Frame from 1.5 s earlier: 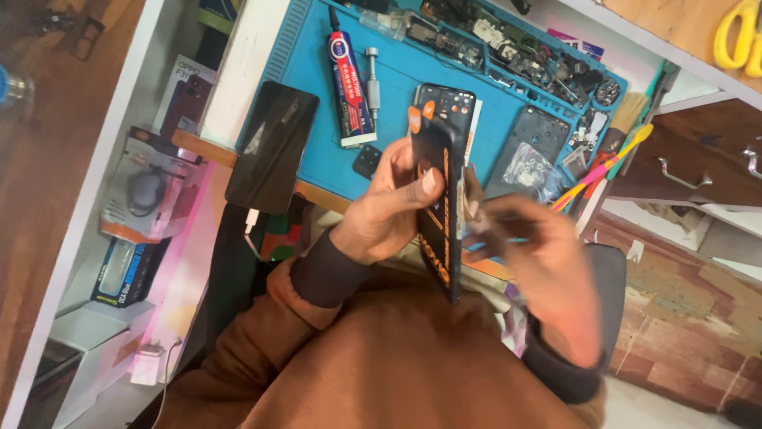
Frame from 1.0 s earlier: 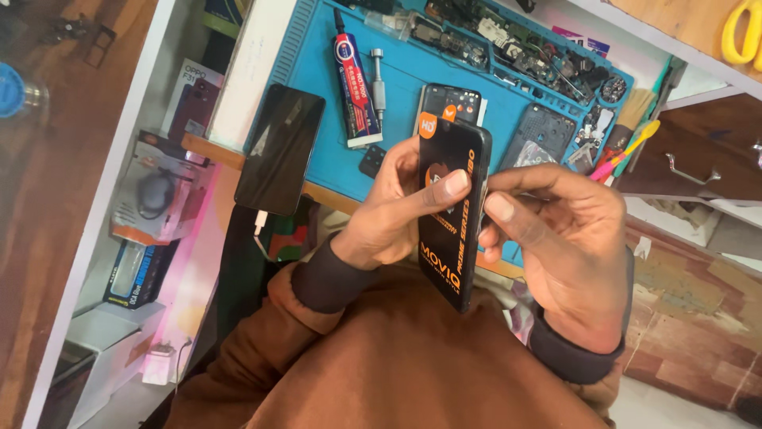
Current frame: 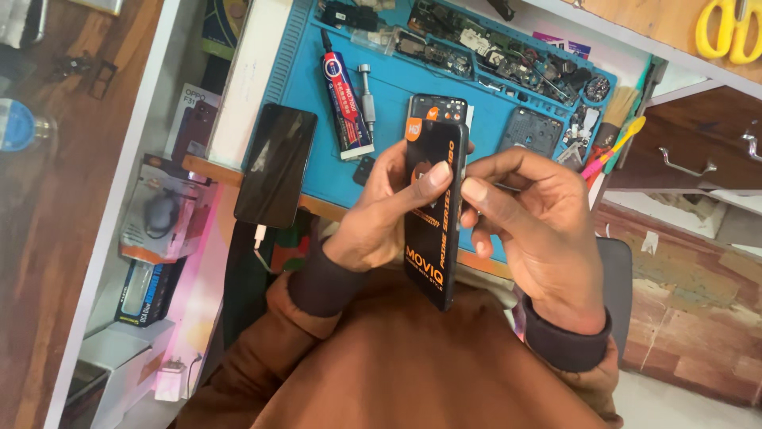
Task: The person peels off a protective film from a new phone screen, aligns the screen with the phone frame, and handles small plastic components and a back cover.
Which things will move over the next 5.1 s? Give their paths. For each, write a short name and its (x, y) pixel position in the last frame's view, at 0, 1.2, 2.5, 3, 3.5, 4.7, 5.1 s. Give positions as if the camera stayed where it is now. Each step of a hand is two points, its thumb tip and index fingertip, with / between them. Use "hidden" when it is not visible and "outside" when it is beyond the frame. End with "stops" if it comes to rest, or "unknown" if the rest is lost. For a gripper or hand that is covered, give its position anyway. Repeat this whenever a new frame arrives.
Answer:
left hand: (443, 171)/(457, 150) (463, 170)/(476, 135) (438, 165)/(470, 132) (441, 176)/(461, 133) (435, 178)/(460, 135) stops
right hand: (474, 191)/(470, 184) (483, 211)/(477, 184) (473, 183)/(466, 163) (465, 184)/(464, 166) (463, 193)/(463, 174) (453, 199)/(459, 178) (446, 202)/(456, 178)

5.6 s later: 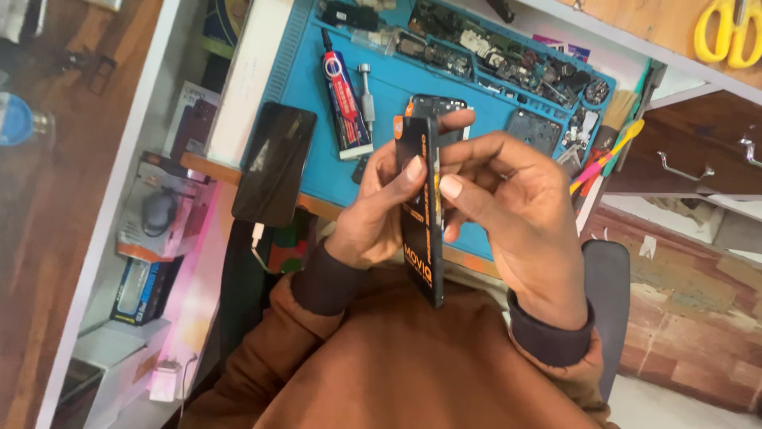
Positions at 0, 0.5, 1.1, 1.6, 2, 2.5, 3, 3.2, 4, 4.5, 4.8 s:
phone body with new screen: (421, 209) (414, 214) (419, 224) (435, 221) (424, 219) (411, 212) (348, 195) (363, 192) (557, 209) (562, 183) (536, 175)
blue-grey phone back cover: (441, 106) (441, 106) (441, 106) (441, 106) (441, 106) (441, 106) (441, 106) (441, 106) (441, 106) (448, 146) (473, 154)
left hand: (420, 161)/(462, 123) (413, 168)/(462, 132) (425, 190)/(465, 125) (425, 182)/(465, 125) (417, 171)/(450, 125) (393, 154)/(445, 121) (322, 148)/(364, 124) (348, 151)/(369, 122) (422, 166)/(384, 118) (429, 156)/(417, 136) (417, 143)/(445, 124)
right hand: (450, 185)/(444, 166) (445, 194)/(439, 171) (461, 205)/(451, 189) (462, 197)/(449, 175) (449, 222)/(447, 165) (480, 176)/(466, 147) (439, 171)/(464, 145) (448, 176)/(451, 157) (535, 241)/(555, 194) (553, 202)/(572, 157) (527, 192)/(539, 152)

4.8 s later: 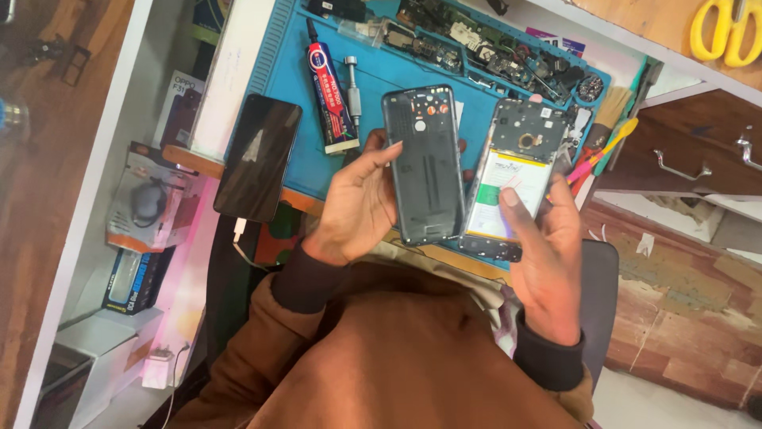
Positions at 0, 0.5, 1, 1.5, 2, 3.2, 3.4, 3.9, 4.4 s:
phone body with new screen: (513, 181) (530, 193) (517, 188) (432, 172) (420, 131) stops
blue-grey phone back cover: (424, 164) (406, 121) (440, 105) (317, 110) (336, 130) (382, 132) (390, 140) (402, 145) (393, 147)
left hand: (396, 142)/(427, 124) (417, 174)/(438, 120) (420, 167)/(426, 161) (366, 164)/(360, 152) (388, 182)/(384, 168) (374, 176)/(346, 105) (376, 193)/(357, 123) (382, 208)/(378, 136) (379, 206)/(368, 133)
right hand: (506, 197)/(522, 157) (533, 196)/(536, 169) (520, 193)/(520, 167) (432, 176)/(452, 158) (435, 166)/(429, 161) (392, 161)/(391, 156) (405, 158)/(403, 158) (410, 160)/(410, 163) (401, 161)/(407, 161)

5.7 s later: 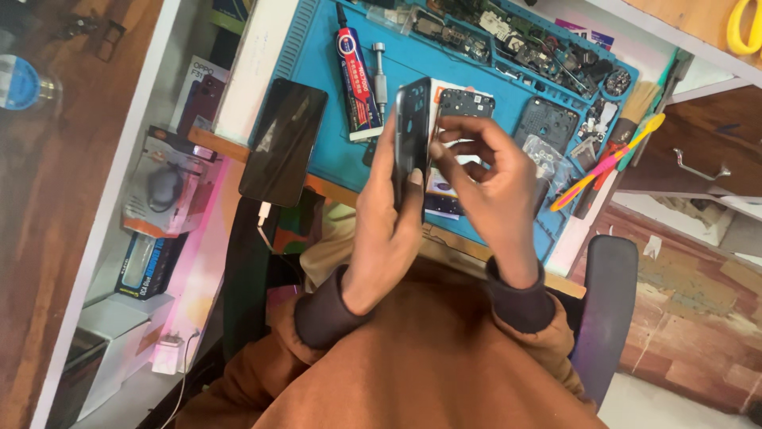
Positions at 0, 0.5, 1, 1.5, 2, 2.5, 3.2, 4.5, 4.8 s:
phone body with new screen: (461, 145) (455, 151) (456, 155) (495, 153) (511, 154) (459, 160) (438, 163) (401, 173) (404, 173)
blue-grey phone back cover: (412, 143) (386, 169) (386, 174) (395, 171) (409, 182) (426, 184) (422, 176) (395, 178) (399, 179)
white and orange MOVIQ sleeve: (437, 95) (437, 95) (437, 95) (437, 95) (437, 95) (437, 95) (437, 95) (454, 170) (492, 138)
left hand: (412, 176)/(391, 112) (384, 161)/(377, 111) (381, 160)/(379, 114) (403, 167)/(370, 107) (421, 186)/(369, 112) (446, 213)/(390, 107) (448, 210)/(390, 101) (413, 191)/(370, 107) (416, 187)/(370, 102)
right hand: (435, 149)/(442, 125) (443, 161)/(492, 132) (455, 166)/(483, 145) (514, 166)/(513, 136) (511, 172)/(535, 130) (467, 193)/(494, 147) (448, 210)/(466, 145) (452, 192)/(499, 149) (494, 167)/(506, 140)

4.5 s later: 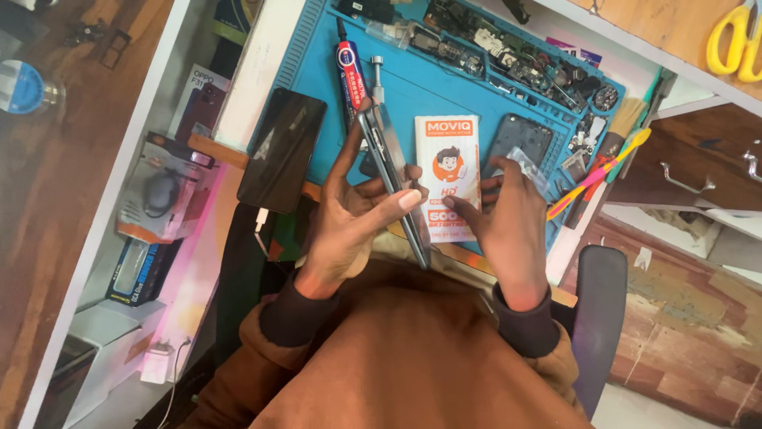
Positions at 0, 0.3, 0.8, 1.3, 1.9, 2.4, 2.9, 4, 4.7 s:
phone body with new screen: (399, 181) (402, 181) (415, 171) (413, 157) hidden hidden hidden hidden hidden
blue-grey phone back cover: (393, 186) (397, 187) (409, 177) (405, 161) (433, 176) (446, 194) (466, 172) (445, 208) (454, 218)
white and orange MOVIQ sleeve: (449, 179) (486, 148) (449, 141) (426, 150) (479, 153) (410, 162) (451, 163) (462, 138) (427, 184)
left hand: (411, 199)/(368, 118) (414, 195)/(369, 113) (432, 191)/(374, 96) (432, 190)/(372, 97) (406, 158)/(399, 120) (429, 182)/(424, 161) (457, 200)/(442, 160) (415, 154)/(420, 143) (440, 195)/(439, 166)
right hand: (448, 200)/(493, 160) (488, 176)/(499, 151) (475, 156)/(484, 140) (415, 227)/(442, 166) (447, 214)/(450, 168) (474, 197)/(463, 159) (492, 163)/(464, 140) (481, 189)/(474, 163) (523, 155)/(485, 151)

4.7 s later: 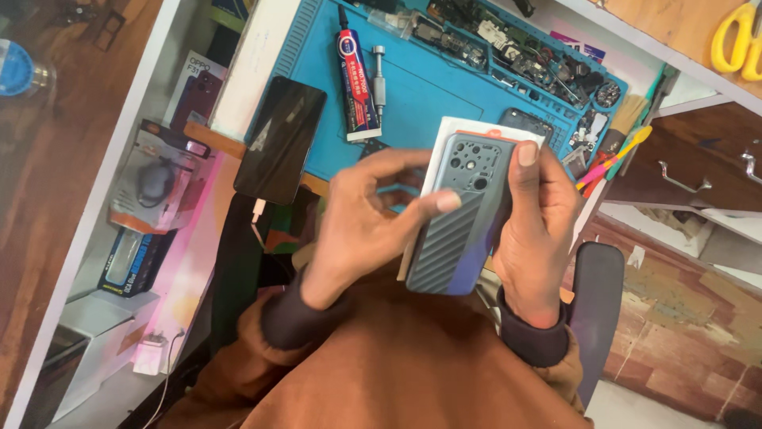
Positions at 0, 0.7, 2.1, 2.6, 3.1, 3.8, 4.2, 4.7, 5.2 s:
phone body with new screen: hidden hidden (429, 184) (422, 173) (415, 163) (418, 168) hidden hidden hidden
blue-grey phone back cover: (460, 214) (461, 200) (426, 191) (448, 145) (417, 158) (419, 164) (434, 166) (434, 155) hidden
white and orange MOVIQ sleeve: (433, 179) (423, 169) (432, 176) (415, 155) (403, 176) (411, 179) (393, 173) (385, 173) (398, 166)
left hand: (447, 190)/(446, 161) (442, 196)/(441, 161) (399, 184)/(380, 161) (408, 164)/(411, 125) (420, 160)/(402, 141) (421, 171)/(396, 144) (408, 178)/(386, 135) (399, 182)/(384, 141) (408, 177)/(397, 136)
right hand: (534, 152)/(494, 146) (486, 172)/(481, 127) (515, 231)/(510, 203) (523, 185)/(490, 170) (555, 222)/(525, 158) (494, 202)/(516, 169) (466, 190)/(465, 164) (460, 190)/(463, 175) (455, 181)/(462, 169)

